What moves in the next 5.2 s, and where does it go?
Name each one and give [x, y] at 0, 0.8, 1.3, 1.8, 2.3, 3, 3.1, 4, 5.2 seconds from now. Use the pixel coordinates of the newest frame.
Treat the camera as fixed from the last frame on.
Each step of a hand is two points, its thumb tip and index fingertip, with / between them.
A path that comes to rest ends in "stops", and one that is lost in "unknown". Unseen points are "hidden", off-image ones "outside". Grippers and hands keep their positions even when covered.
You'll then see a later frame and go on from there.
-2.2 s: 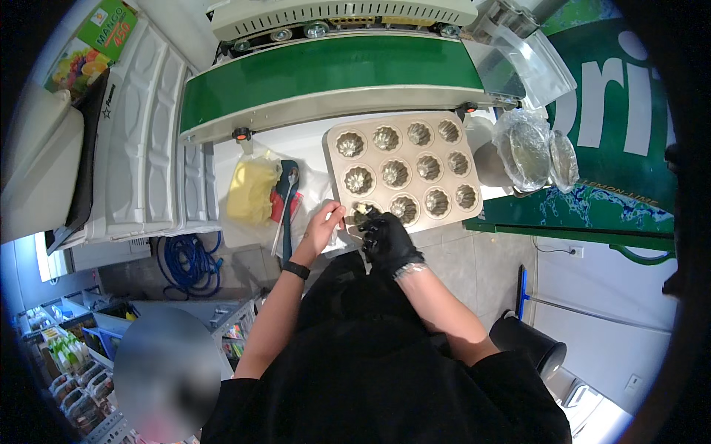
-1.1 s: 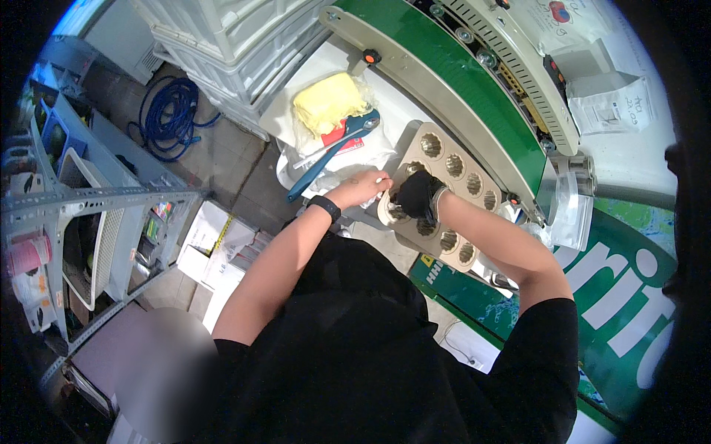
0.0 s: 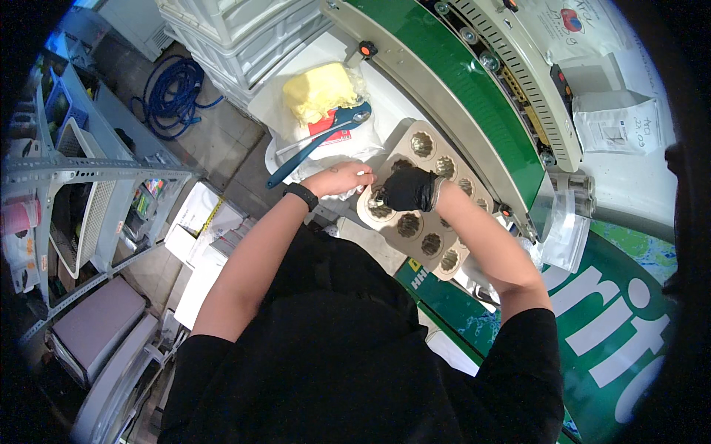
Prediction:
small piece of butter: hidden [380, 204] [378, 208] hidden hidden hidden [366, 209] [369, 198] [407, 216]
right hand: [390, 201]/[396, 199] [392, 206]/[390, 206] [388, 211]/[389, 212] [379, 210]/[378, 212] [371, 207]/[365, 202] [363, 212]/[360, 200] [377, 203]/[368, 205] [382, 192]/[368, 195] [416, 228]/[403, 229]

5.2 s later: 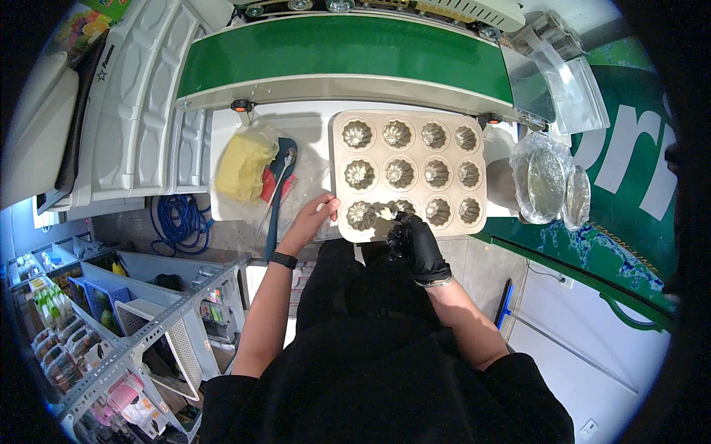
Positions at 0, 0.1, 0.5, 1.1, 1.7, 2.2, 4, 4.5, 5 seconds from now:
small piece of butter: [387, 213] [390, 213] [373, 215] [367, 214] [427, 182] [365, 154] hidden hidden hidden
right hand: [401, 218]/[392, 226] [414, 214]/[402, 223] [395, 221]/[381, 225] [377, 224]/[363, 218] [444, 194]/[431, 189] [382, 155]/[365, 161] [358, 181]/[363, 193] [362, 173]/[363, 186] [361, 174]/[365, 188]

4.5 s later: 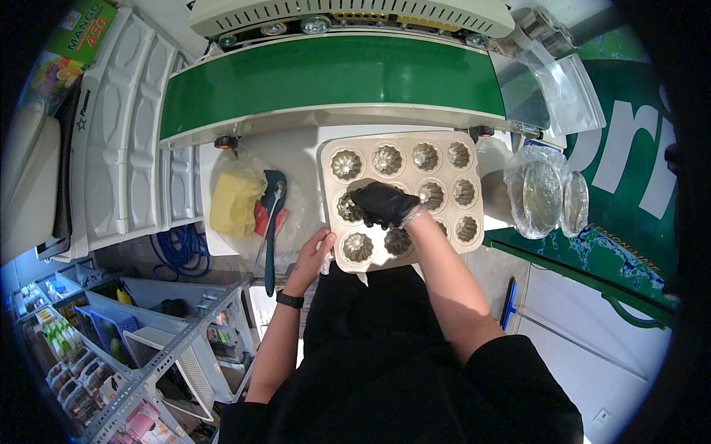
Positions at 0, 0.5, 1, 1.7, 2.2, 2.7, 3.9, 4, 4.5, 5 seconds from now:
right hand: [353, 202]/[355, 214] [353, 202]/[358, 214] [350, 203]/[356, 215] [357, 214]/[364, 214] [358, 217]/[362, 217] [360, 209]/[366, 208] [367, 207]/[374, 204] [367, 212]/[374, 209] [362, 210]/[363, 207] [366, 209]/[365, 206]

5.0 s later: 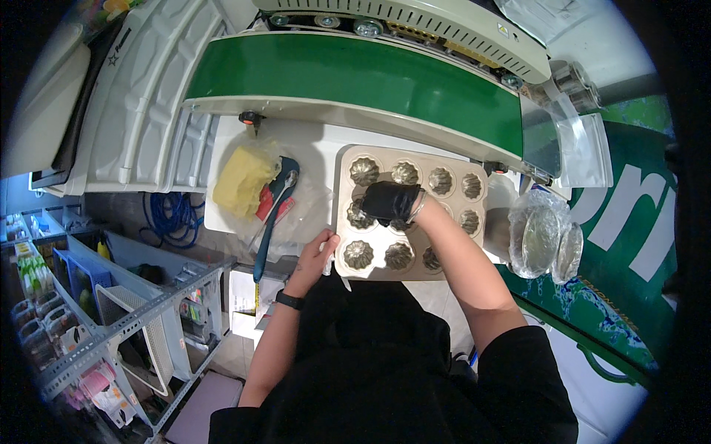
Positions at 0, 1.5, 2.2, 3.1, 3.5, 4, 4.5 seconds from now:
right hand: [370, 216]/[369, 213] [370, 213]/[372, 211] [374, 211]/[376, 209] [364, 194]/[367, 192] [375, 209]/[375, 204] [367, 192]/[368, 187] [376, 208]/[372, 204]

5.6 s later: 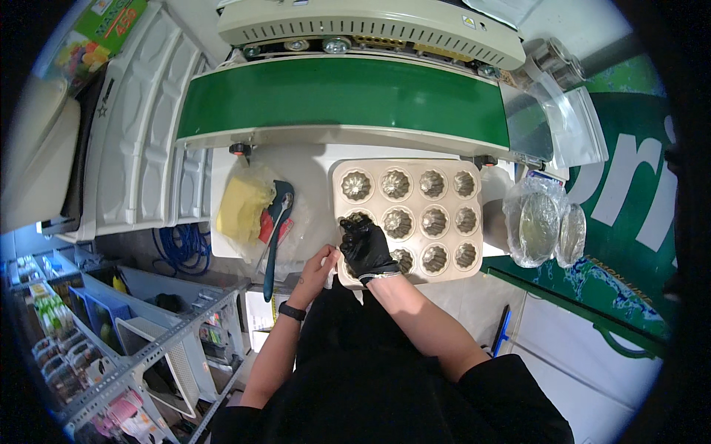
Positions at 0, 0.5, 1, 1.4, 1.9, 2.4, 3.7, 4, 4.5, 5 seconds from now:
small piece of butter: hidden [362, 224] [355, 218] [351, 222] [347, 223] [347, 226] [348, 230] [361, 222] [358, 223] [350, 221]

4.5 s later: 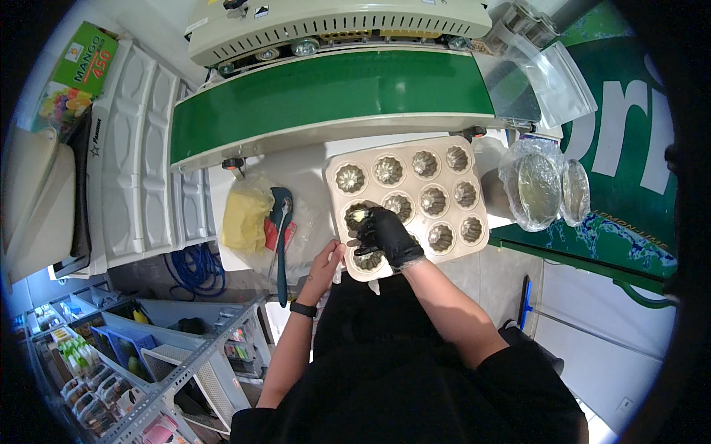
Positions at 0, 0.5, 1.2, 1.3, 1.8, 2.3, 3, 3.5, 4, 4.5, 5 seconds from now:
right hand: [369, 206]/[356, 212] [362, 207]/[350, 217] [369, 209]/[357, 216] [368, 208]/[356, 219] [382, 202]/[368, 214] [354, 208]/[350, 225] [365, 204]/[357, 215] [365, 204]/[353, 213] [366, 209]/[351, 218] [364, 204]/[348, 209] [373, 230]/[358, 223]

